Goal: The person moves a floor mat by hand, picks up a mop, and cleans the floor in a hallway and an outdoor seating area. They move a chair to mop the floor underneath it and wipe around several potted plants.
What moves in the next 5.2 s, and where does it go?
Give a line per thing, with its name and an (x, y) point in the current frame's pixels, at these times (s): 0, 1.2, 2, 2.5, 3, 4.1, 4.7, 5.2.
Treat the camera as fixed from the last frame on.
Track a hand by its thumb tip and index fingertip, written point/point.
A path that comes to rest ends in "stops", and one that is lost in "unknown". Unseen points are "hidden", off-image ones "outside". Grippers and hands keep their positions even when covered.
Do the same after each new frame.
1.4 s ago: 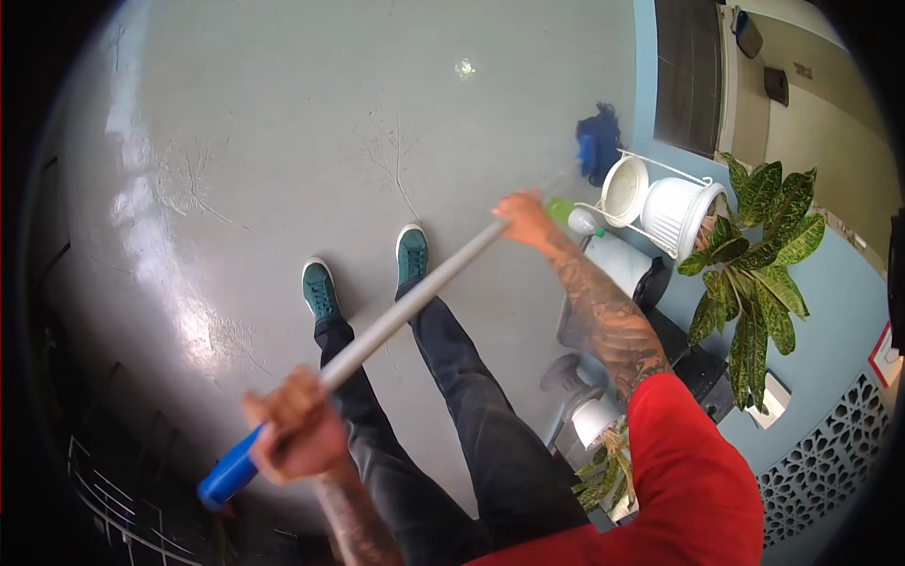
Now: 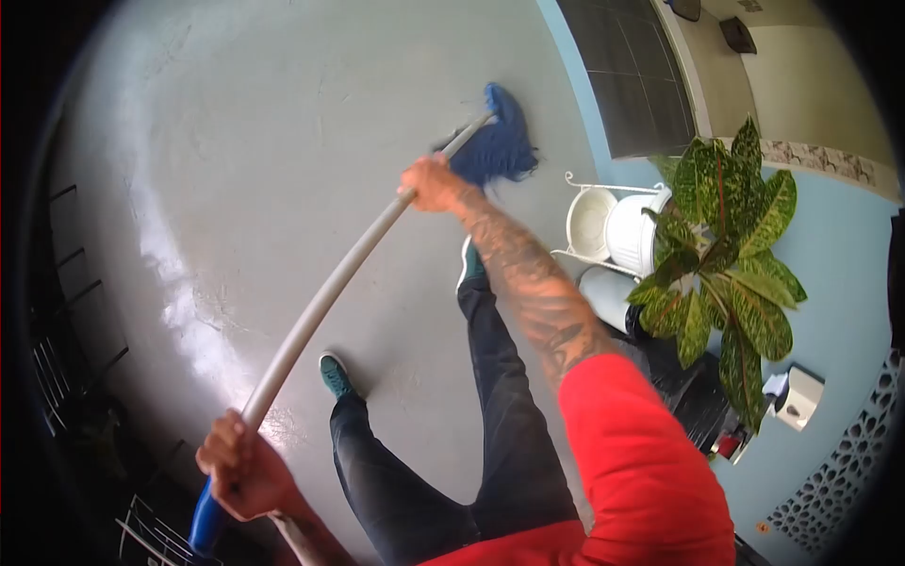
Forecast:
blue string mop with gray handle: (396, 209) (559, 69) (559, 48) (512, 74) (414, 360) (331, 447) (353, 420) (347, 526)
left hand: (220, 468)/(232, 479) outside outside unknown
right hand: (403, 192)/(416, 192) (551, 114)/(557, 110) (556, 98)/(566, 97) (464, 116)/(469, 112) (418, 305)/(433, 307) (351, 406)/(354, 401) (381, 376)/(383, 370) (335, 484)/(342, 482)

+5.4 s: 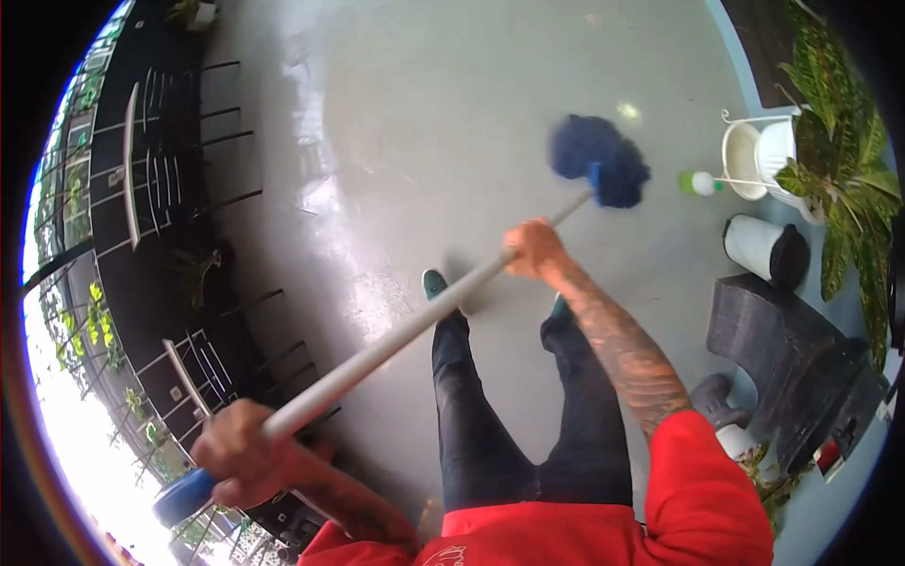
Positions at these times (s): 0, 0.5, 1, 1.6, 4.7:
blue string mop with gray handle: (492, 266) (270, 299) (202, 310) (250, 378) hidden
left hand: (230, 483)/(230, 475) (153, 406)/(158, 405) (125, 400)/(125, 400) (325, 445)/(316, 435) unknown
right hand: (510, 251)/(517, 255) (355, 276)/(358, 272) (238, 312)/(232, 286) (280, 565)/(259, 548) unknown

